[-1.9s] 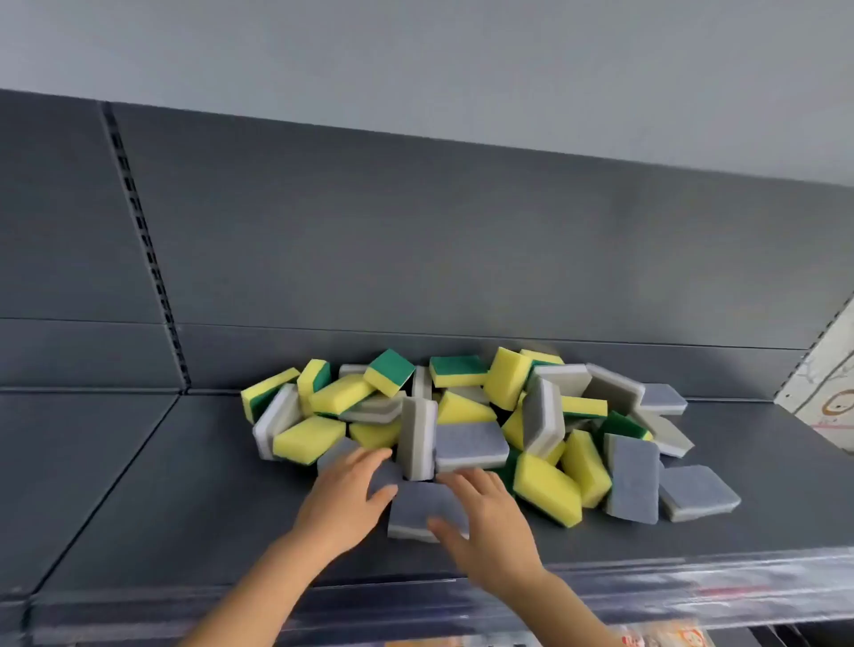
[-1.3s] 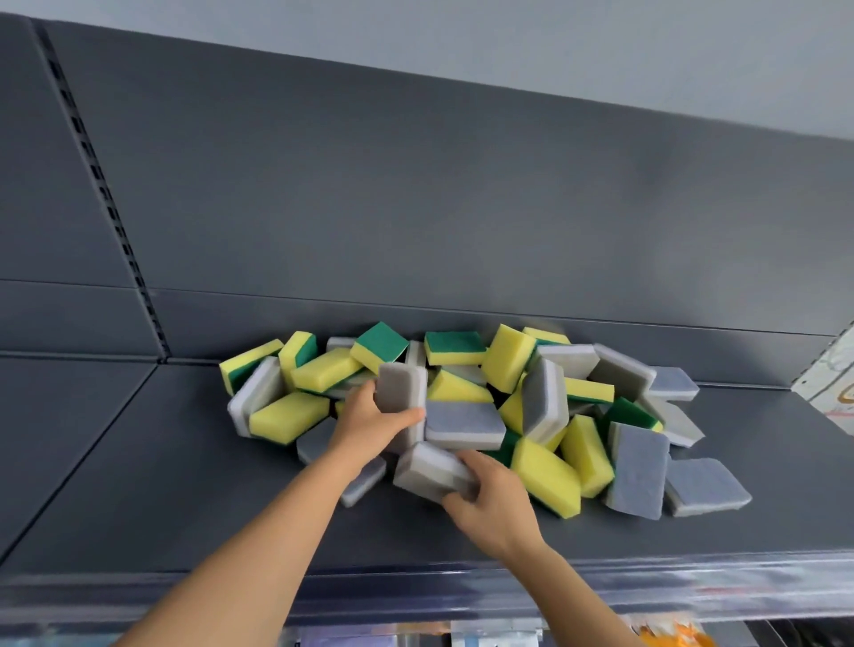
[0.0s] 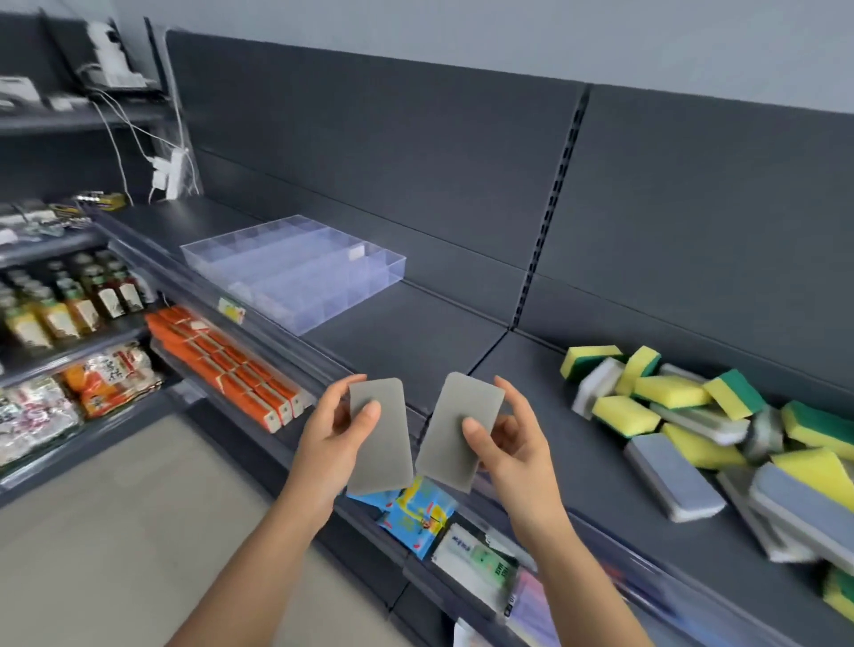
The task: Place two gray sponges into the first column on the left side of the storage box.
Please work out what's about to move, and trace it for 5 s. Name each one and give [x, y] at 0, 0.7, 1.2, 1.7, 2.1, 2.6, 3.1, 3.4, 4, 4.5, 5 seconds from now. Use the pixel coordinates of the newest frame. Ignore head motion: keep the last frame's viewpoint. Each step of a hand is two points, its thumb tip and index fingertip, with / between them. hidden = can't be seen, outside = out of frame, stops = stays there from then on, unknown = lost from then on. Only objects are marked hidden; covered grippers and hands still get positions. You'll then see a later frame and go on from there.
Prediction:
gray sponge: [380, 435] [203, 333] [222, 239] [244, 207] [256, 192] [281, 188] [293, 206] [298, 218] stops
gray sponge: [459, 431] [268, 327] [268, 237] [287, 199] [304, 202] [310, 221] stops
left hand: [375, 403]/[370, 379] [203, 309]/[201, 291] [223, 223]/[220, 210] [245, 200]/[241, 186] [258, 190]/[253, 172] [281, 188]/[282, 172] [293, 205]/[295, 191] [292, 218]/[298, 206] [291, 217]/[299, 204] [330, 267]/[343, 261] [409, 331]/[427, 325]
right hand: [465, 423]/[490, 381] [272, 320]/[295, 292] [272, 233]/[290, 215] [293, 203]/[304, 186] [310, 210]/[317, 192] [313, 226]/[325, 213] [311, 220]/[321, 214] [309, 222]/[317, 217] [314, 233]/[329, 221] [356, 303]/[380, 287] [431, 388]/[462, 374]

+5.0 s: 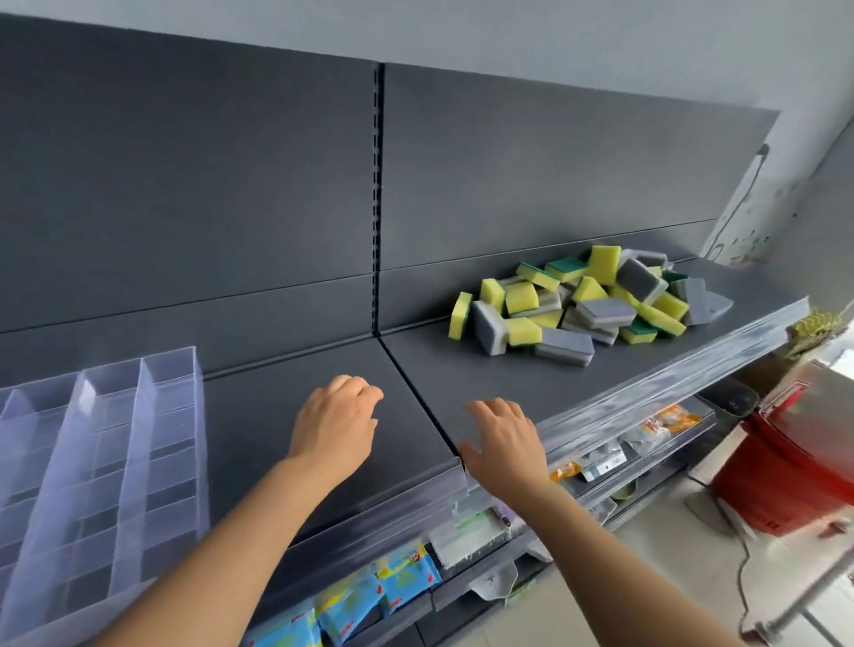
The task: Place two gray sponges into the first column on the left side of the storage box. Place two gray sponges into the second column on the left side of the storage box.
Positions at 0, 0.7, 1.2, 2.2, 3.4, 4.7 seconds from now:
gray sponge: [488, 327] [488, 327] [489, 331] [411, 381] outside outside
gray sponge: [564, 345] [564, 345] [552, 345] [482, 349] outside outside
left hand: [375, 411]/[381, 389] [511, 327]/[503, 307] [491, 326]/[485, 319] [407, 394]/[387, 351] outside outside
right hand: [460, 435]/[464, 398] [549, 363]/[555, 337] [548, 355]/[549, 325] [468, 344]/[465, 333] outside outside

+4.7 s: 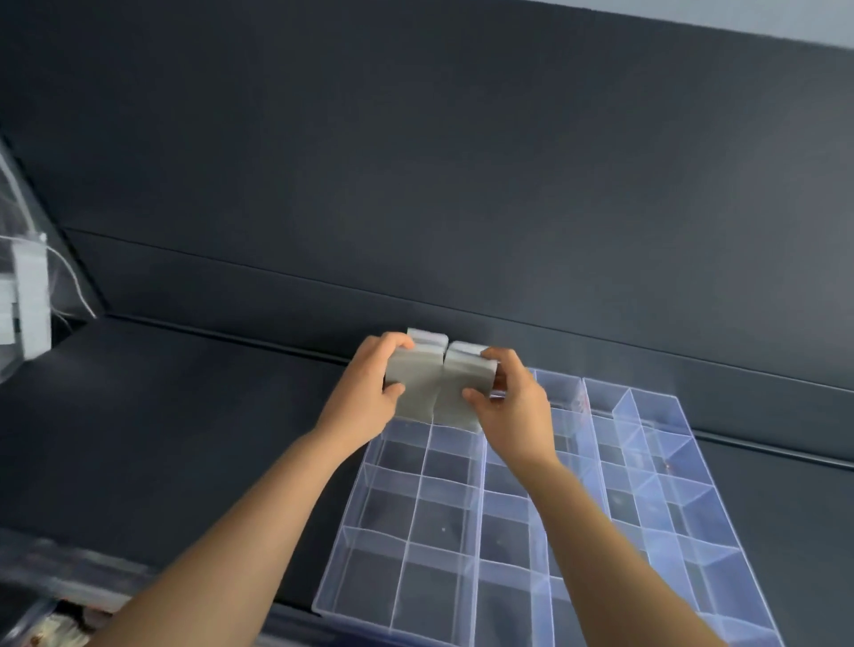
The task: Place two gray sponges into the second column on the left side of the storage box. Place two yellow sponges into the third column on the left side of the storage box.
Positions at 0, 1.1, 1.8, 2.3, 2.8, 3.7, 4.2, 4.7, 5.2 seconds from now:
left hand: [399, 384]/[414, 346] [415, 373]/[428, 334] [417, 370]/[431, 332] [470, 376]/[480, 357] [681, 481]/[692, 474] outside outside outside outside
right hand: [466, 391]/[478, 359] [469, 374]/[471, 339] [471, 374]/[471, 339] [540, 405]/[549, 377] [839, 597]/[837, 552] outside outside outside outside

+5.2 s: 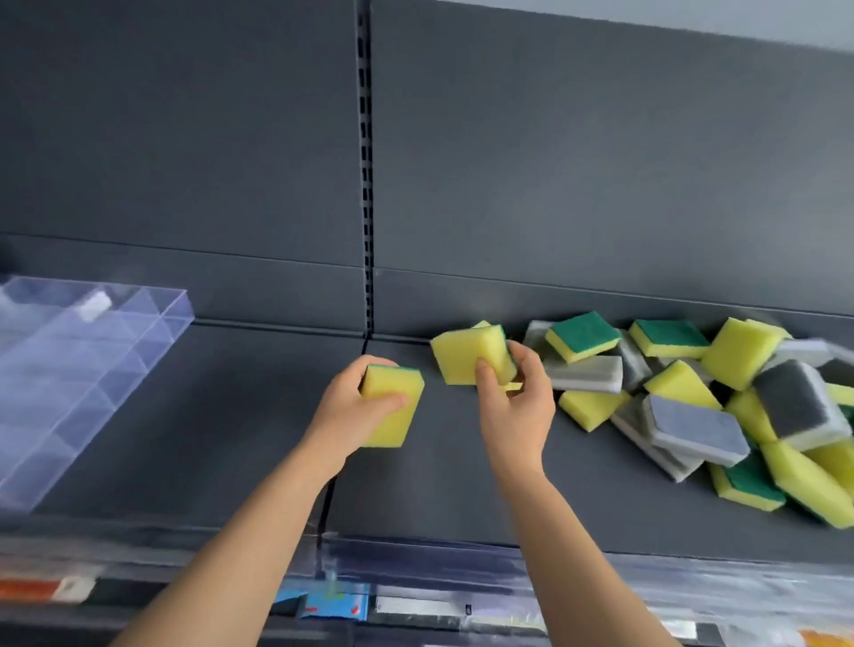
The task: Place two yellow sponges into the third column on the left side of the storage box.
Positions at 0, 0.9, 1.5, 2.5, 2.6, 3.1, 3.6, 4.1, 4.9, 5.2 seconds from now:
yellow and green sponge: [391, 404] outside outside [17, 270] [23, 274] [37, 288] [36, 291] [35, 289] [22, 285] [22, 285]
yellow and green sponge: [472, 355] [62, 399] outside [46, 268] [50, 275] [68, 292] stops
left hand: [408, 395]/[397, 367] outside outside outside outside/[2, 242] outside/[17, 264] outside/[21, 271] outside/[24, 263] [115, 320]/[137, 312] [213, 379]/[231, 363]
right hand: [484, 363]/[499, 344] [64, 384]/[78, 362] outside [48, 263]/[58, 245] [50, 269]/[61, 251] [73, 285]/[82, 270] [77, 280]/[82, 282] [68, 278]/[77, 269] [164, 353]/[197, 334] [259, 435]/[295, 411]

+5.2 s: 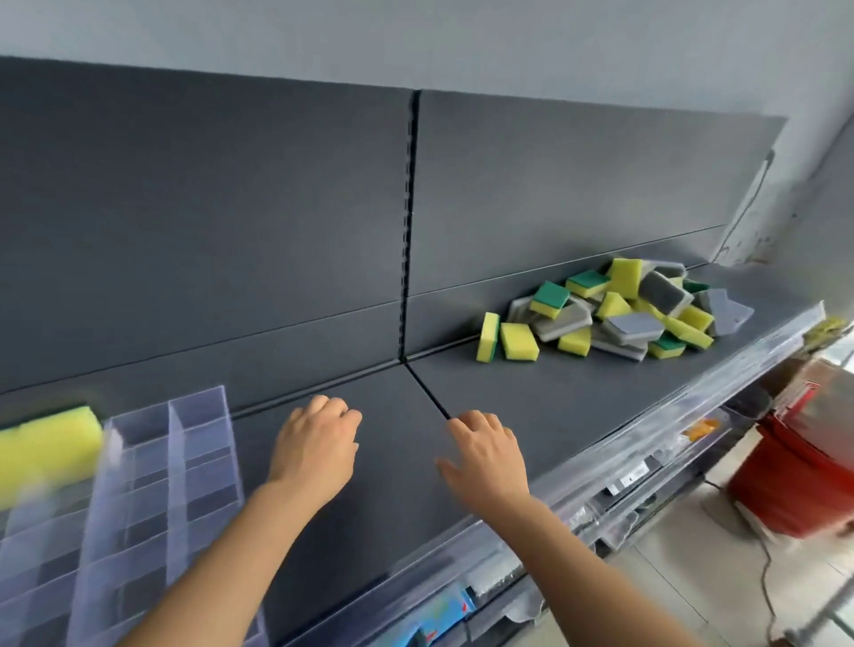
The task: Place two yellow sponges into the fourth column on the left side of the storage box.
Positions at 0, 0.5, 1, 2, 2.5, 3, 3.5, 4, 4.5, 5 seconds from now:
yellow and green sponge: [488, 336] [488, 336] [488, 336] [513, 359] [521, 369] [499, 407] [380, 581] outside outside outside
yellow and green sponge: [519, 341] [519, 341] [519, 341] [541, 376] [543, 383] [524, 400] [422, 523] [251, 613] [96, 500] [43, 437]
left hand: [357, 434]/[357, 417] [519, 407]/[515, 389] [539, 351]/[521, 336] [536, 367]/[497, 355] [512, 370]/[512, 350] [485, 390]/[471, 378] [348, 549]/[325, 531] outside outside outside
right hand: [435, 452]/[443, 423] [573, 430]/[578, 407] [581, 369]/[585, 354] [528, 360]/[534, 356] [535, 365]/[532, 361] [510, 384]/[499, 369] [413, 504]/[400, 481] [241, 579]/[230, 539] [95, 475]/[93, 444] [57, 422]/[54, 397]

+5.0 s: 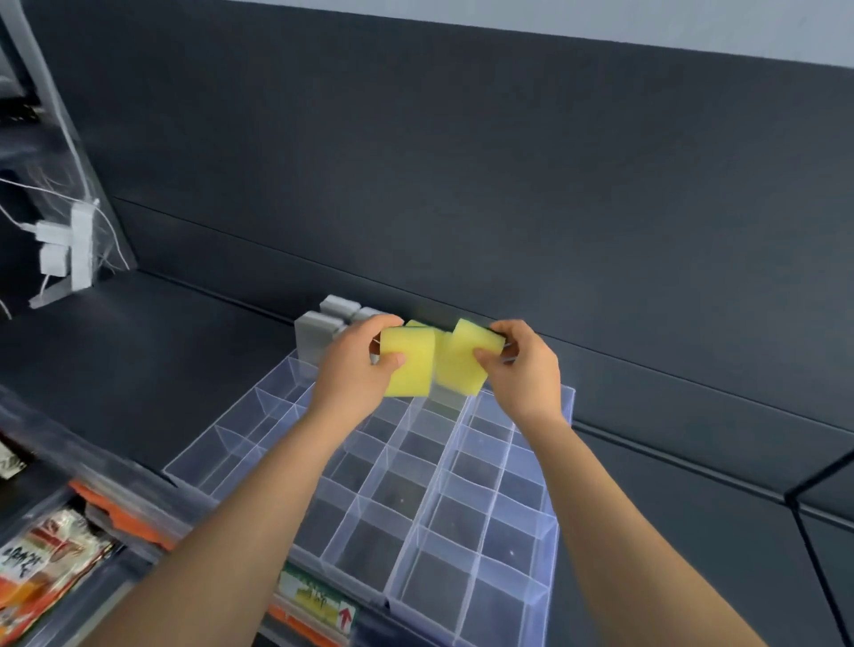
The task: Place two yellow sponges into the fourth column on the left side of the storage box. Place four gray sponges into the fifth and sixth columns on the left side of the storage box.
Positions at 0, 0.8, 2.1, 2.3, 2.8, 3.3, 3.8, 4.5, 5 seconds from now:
yellow and green sponge: [407, 362] [401, 315] [416, 338] [419, 340] [418, 347] [411, 349] [411, 349] hidden hidden
yellow and green sponge: [470, 356] [454, 360] [453, 373] [452, 373] [444, 371] [449, 372] [449, 372] hidden hidden
left hand: [400, 355]/[403, 323] [406, 316]/[411, 287] [401, 327]/[421, 319] [403, 322]/[420, 321] [397, 344]/[418, 340] [401, 353]/[435, 340] [531, 419]/[544, 417] outside outside
right hand: [479, 350]/[487, 330] [464, 356]/[470, 337] [463, 368]/[471, 345] [464, 368]/[471, 345] [469, 390]/[459, 371] [473, 380]/[479, 351] [606, 491]/[629, 462] outside outside

